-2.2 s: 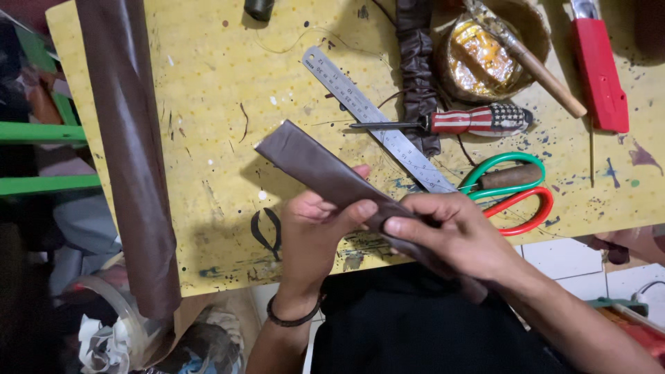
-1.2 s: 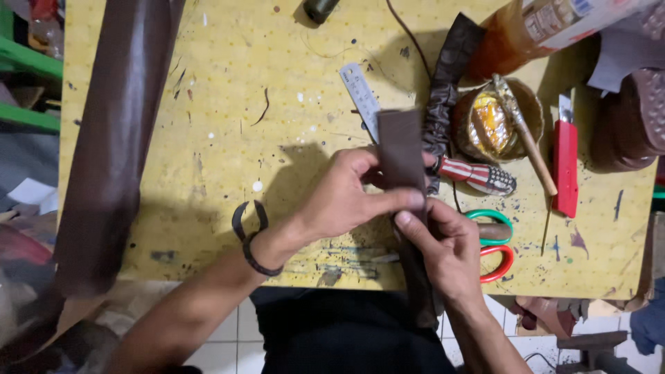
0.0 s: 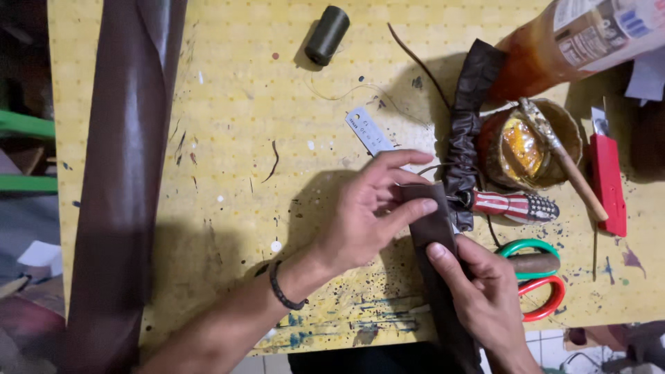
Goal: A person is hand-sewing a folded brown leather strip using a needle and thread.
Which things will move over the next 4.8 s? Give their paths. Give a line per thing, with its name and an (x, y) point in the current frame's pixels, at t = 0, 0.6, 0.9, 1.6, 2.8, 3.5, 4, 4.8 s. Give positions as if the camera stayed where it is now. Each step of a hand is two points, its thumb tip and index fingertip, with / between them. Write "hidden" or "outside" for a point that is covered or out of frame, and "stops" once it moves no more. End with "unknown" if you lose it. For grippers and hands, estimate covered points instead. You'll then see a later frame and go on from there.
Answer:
folded brown leather strip: (445, 283) (444, 301) (446, 286) (439, 287) (438, 276) (443, 273) (446, 256) (436, 252)
left hand: (430, 208)/(428, 162) (436, 224)/(431, 208) (439, 220)/(439, 189) (445, 220)/(436, 220) (444, 244)/(445, 234) (443, 254)/(437, 248) (440, 256)/(431, 247) (448, 261)/(445, 260)
right hand: (433, 249)/(447, 277) (424, 254)/(421, 269) (427, 248)/(413, 269) (422, 245)/(408, 264) (412, 278)/(397, 266) (417, 276)/(403, 263) (429, 274)/(421, 265) (429, 283)/(418, 293)

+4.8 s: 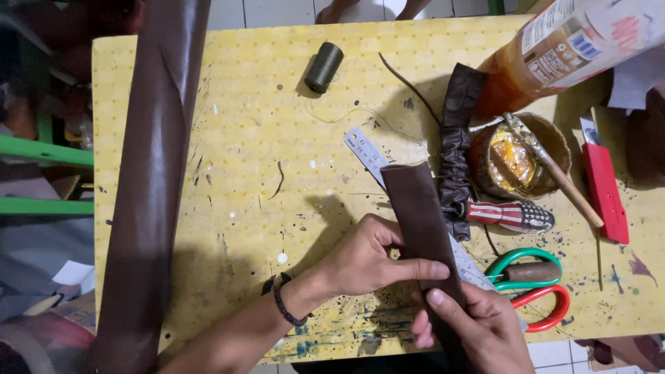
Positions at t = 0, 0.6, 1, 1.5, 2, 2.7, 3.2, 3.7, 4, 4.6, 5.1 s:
folded brown leather strip: (434, 265) (432, 284) (425, 284) (414, 257) (420, 262) (432, 287) (433, 290) (413, 262) (397, 274) (430, 257) (403, 238)
left hand: (442, 272)/(440, 271) (423, 235)/(422, 190) (410, 217)/(408, 200) (379, 185)/(370, 162) (397, 199)/(401, 179) (418, 231)/(424, 208) (425, 243)/(439, 235) (362, 189)/(382, 164) (273, 197)/(382, 166) (426, 262)/(426, 248) (420, 227)/(418, 220)
right hand: (432, 297)/(422, 307) (425, 287)/(411, 278) (423, 287)/(408, 274) (418, 258)/(406, 243) (424, 260)/(416, 259) (421, 259)/(419, 266) (420, 260)/(425, 278) (400, 282)/(407, 211) (409, 305)/(404, 228) (452, 283)/(441, 299) (438, 295)/(434, 293)

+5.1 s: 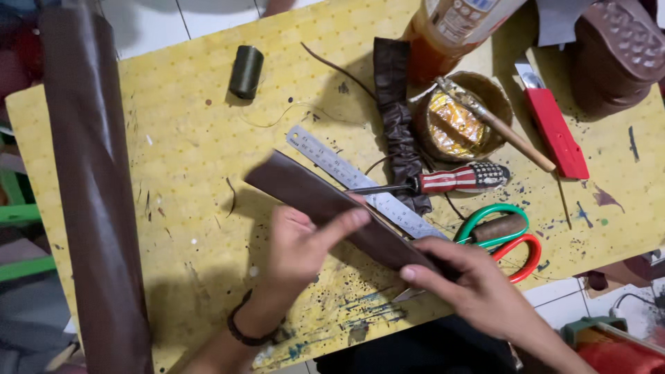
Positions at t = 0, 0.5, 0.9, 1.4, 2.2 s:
folded brown leather strip: (359, 226) (333, 214) (350, 236) (380, 293) (332, 289)
left hand: (367, 214)/(367, 206) (362, 217)/(365, 205) (316, 190)/(291, 244) (247, 284)/(220, 269) (226, 334)/(216, 315)
right hand: (404, 273)/(403, 271) (400, 254)/(422, 267) (432, 291)/(460, 307) (492, 306)/(484, 307) (489, 260)/(476, 236)

